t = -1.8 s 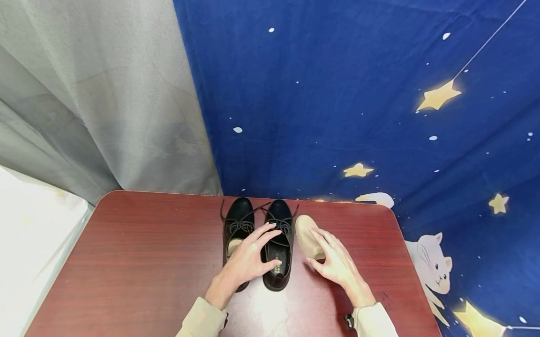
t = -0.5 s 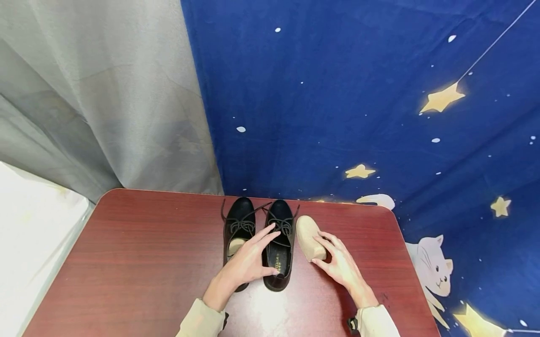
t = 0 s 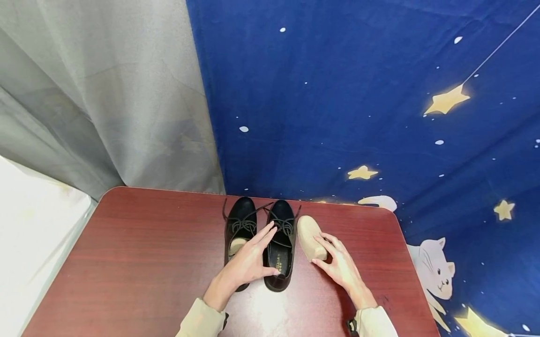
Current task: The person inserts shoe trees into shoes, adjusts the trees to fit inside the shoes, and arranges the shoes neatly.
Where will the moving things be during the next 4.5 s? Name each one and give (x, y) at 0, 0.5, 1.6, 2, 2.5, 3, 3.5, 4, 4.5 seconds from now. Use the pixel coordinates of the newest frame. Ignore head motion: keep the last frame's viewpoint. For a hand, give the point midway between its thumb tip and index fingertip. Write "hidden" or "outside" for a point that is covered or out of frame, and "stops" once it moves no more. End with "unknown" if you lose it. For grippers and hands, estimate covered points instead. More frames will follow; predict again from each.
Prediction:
beige shoe tree: (310, 238) (311, 238) (314, 239) (314, 242) (313, 245) (314, 249) (312, 254) (311, 257) (309, 261)
right hand: (309, 251) (309, 251) (312, 252) (312, 254) (311, 258) (311, 261) (309, 264) (310, 269) (309, 272)

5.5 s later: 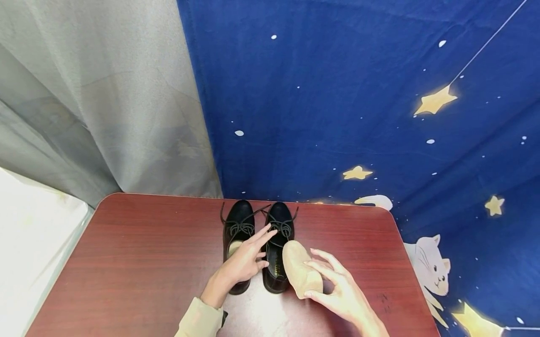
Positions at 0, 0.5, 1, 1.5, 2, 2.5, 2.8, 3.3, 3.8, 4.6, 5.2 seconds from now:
beige shoe tree: (301, 269) (294, 276) (293, 277) (290, 274) (289, 272) (287, 270) (287, 270) (287, 269) (285, 269) (284, 267) (281, 264)
right hand: (301, 281) (294, 288) (294, 288) (291, 284) (289, 281) (286, 278) (285, 277) (284, 278) (282, 278) (280, 273) (276, 268)

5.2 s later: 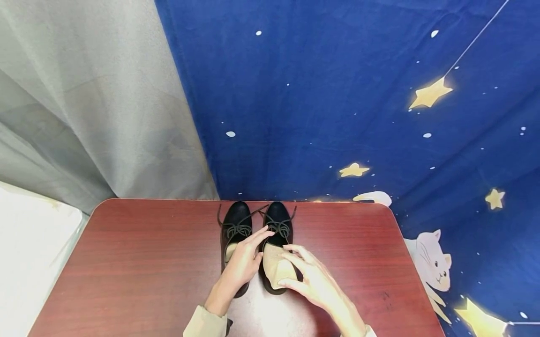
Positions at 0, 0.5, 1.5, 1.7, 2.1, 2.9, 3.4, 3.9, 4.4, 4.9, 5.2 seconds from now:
beige shoe tree: (278, 266) (279, 265) (278, 261) (278, 260) (279, 258) (278, 257) stops
right hand: (274, 270) (275, 268) (274, 267) (274, 266) (274, 263) (273, 260) (274, 260) (274, 258) stops

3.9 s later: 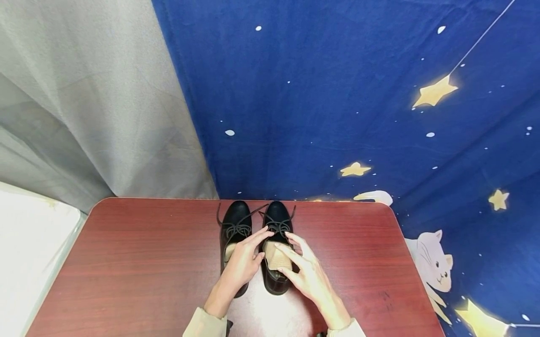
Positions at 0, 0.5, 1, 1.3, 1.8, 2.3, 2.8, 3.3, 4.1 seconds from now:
right hand: (274, 259) (274, 256) (275, 255) (275, 255) (276, 254) (277, 254) (277, 253) (277, 252) (277, 248)

